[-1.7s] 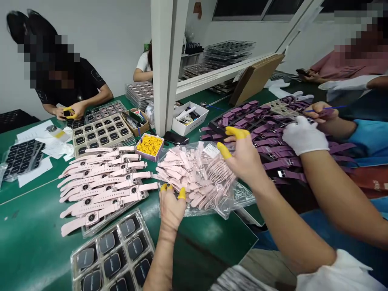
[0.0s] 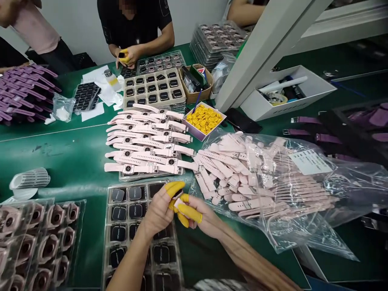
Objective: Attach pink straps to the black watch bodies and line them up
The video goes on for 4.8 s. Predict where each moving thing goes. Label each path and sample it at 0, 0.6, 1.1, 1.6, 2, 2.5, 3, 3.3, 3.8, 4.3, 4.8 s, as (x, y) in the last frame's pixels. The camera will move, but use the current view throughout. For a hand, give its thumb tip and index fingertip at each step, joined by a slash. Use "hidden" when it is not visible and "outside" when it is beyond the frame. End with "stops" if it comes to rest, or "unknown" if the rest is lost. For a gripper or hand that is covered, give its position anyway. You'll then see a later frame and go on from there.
black watch body: (177, 196) (179, 194) (174, 196) (178, 195) (180, 195) (179, 194) (180, 195) (181, 195) (180, 198) (160, 194) (157, 191)
pink watch strap: (179, 205) (191, 203) (191, 202) (185, 204) (185, 207) (187, 207) (189, 208) (190, 208) (190, 205) (179, 197) (173, 194)
left hand: (173, 198)/(185, 184) (179, 201)/(185, 184) (182, 198)/(181, 192) (178, 199)/(185, 187) (178, 200)/(188, 187) (177, 198)/(187, 186) (176, 201)/(189, 186) (175, 201)/(188, 185) (180, 206)/(188, 189) (143, 200)/(154, 188) (133, 196)/(133, 186)
right hand: (181, 209)/(179, 211) (185, 197)/(186, 203) (185, 194)/(180, 201) (183, 204)/(183, 210) (186, 199)/(186, 206) (188, 195)/(188, 203) (186, 198)/(187, 206) (188, 196)/(190, 204) (185, 196)/(187, 202) (184, 202)/(186, 210) (203, 189)/(205, 181)

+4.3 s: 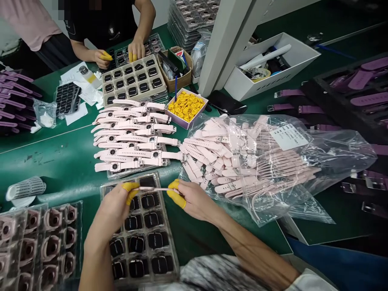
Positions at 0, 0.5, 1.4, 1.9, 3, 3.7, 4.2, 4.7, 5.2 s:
pink watch strap: (162, 189) (160, 186) (127, 183) stops
black watch body: hidden hidden (121, 199) (151, 198) (127, 192) (153, 194) (156, 198) (136, 205) (126, 192)
pink watch strap: hidden (193, 175) (195, 193) (151, 204) (143, 197) (154, 205) (156, 201) (147, 205) (139, 194)
left hand: (130, 196)/(140, 184) (122, 194)/(121, 185) (131, 196)/(130, 190) (154, 203)/(160, 189) (130, 192)/(128, 189) (155, 199)/(161, 184) (159, 206)/(163, 188) (114, 217)/(126, 200) (106, 198)/(109, 192)
right hand: (168, 193)/(172, 200) (186, 178)/(189, 170) (201, 187)/(196, 182) (156, 205)/(159, 212) (158, 203)/(161, 215) (159, 199)/(163, 205) (159, 197)/(165, 207) (159, 205)/(165, 212) (161, 191)/(163, 185)

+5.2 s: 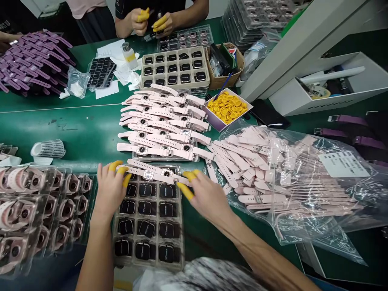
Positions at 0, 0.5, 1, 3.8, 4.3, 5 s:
pink watch strap: (165, 179) (131, 166) stops
black watch body: (130, 172) (127, 173) (168, 184) (178, 185) (181, 188) (135, 182)
pink watch strap: (212, 171) (209, 173) (183, 214) (183, 199) (185, 195) (150, 186)
left hand: (126, 175)/(128, 170) (127, 177)/(132, 169) (168, 187)/(171, 177) (175, 190)/(185, 177) (181, 195)/(187, 177) (114, 185)/(123, 179)
right hand: (184, 182)/(186, 177) (217, 186)/(219, 187) (197, 187)/(193, 187) (181, 190)/(181, 195) (184, 186)/(187, 194) (160, 191)/(160, 193)

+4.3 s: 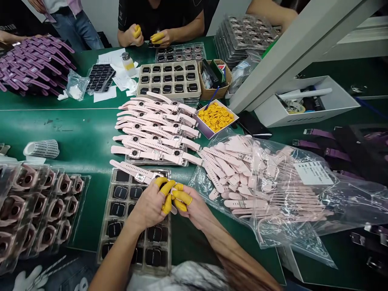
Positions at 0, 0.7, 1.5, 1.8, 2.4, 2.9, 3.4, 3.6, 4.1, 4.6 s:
black watch body: (170, 192) (127, 184) (122, 176) stops
pink watch strap: (173, 198) (142, 189) (135, 183) stops
black watch body: hidden hidden (153, 195) (155, 193) (166, 194) (168, 191) (162, 195) (148, 182) (169, 195) (169, 193)
pink watch strap: hidden hidden (207, 168) (207, 173) (169, 200) (178, 203) (180, 204) (161, 193) (171, 200) (170, 209)
left hand: (170, 198)/(176, 181) (106, 186)/(116, 181) (147, 203)/(152, 200) (154, 201)/(156, 199) (162, 198)/(174, 186) (166, 198)/(175, 182) (167, 198)/(169, 186) (150, 184)/(148, 179) (167, 197)/(178, 185) (165, 196)/(177, 184)
right hand: (172, 189)/(175, 197) (151, 193)/(150, 196) (208, 171)/(208, 163) (211, 176)/(208, 177) (167, 201)/(166, 207) (174, 193)/(174, 201) (171, 192)/(168, 196) (169, 198)/(167, 207) (168, 200)/(169, 207) (171, 195)/(172, 202)

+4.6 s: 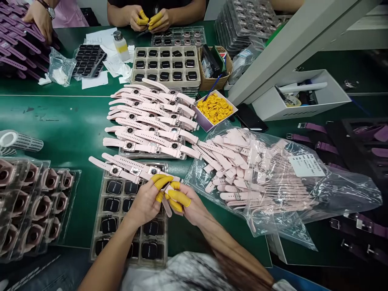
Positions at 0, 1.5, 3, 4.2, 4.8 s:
black watch body: (166, 188) (176, 197) (154, 193) (154, 188) (154, 188)
pink watch strap: (167, 204) (180, 200) (166, 198) (173, 193) hidden
black watch body: hidden hidden hidden (138, 190) (167, 188)
pink watch strap: hidden hidden hidden (265, 185) (173, 194)
left hand: (162, 190)/(174, 178) (171, 212)/(187, 187) (126, 190)/(138, 187) (140, 196)/(140, 183) (165, 193)/(177, 180)
right hand: (168, 189)/(169, 196) (179, 199)/(179, 210) unknown

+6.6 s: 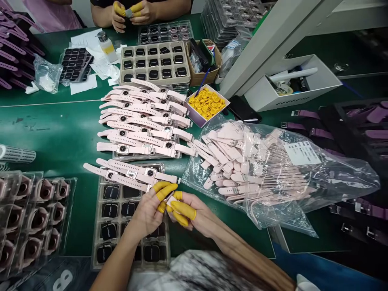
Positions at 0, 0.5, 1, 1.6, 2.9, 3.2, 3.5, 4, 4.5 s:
black watch body: (169, 196) (169, 196) (148, 196) (129, 192) (130, 192) (130, 192) (130, 192) (130, 192) hidden
pink watch strap: (172, 204) (172, 200) (164, 200) (144, 197) (98, 188) stops
black watch body: hidden hidden hidden hidden (155, 189) (160, 192) (161, 188) (159, 188) (122, 179)
pink watch strap: hidden hidden hidden hidden (169, 203) (166, 202) (170, 197) (172, 201) (155, 194)
left hand: (165, 201)/(178, 186) (168, 205)/(176, 186) (134, 207)/(149, 185) (109, 191)/(111, 190) (153, 197)/(158, 179) (156, 198)/(167, 182) (158, 196)/(167, 177) (159, 197)/(165, 179) (124, 177)/(123, 175)
right hand: (170, 202)/(170, 211) (172, 196)/(175, 206) (168, 205)/(171, 208) (160, 199)/(159, 200) (166, 196)/(166, 202) (161, 198)/(161, 204) (165, 190)/(166, 198) (165, 190)/(165, 198) (175, 196)/(178, 207)

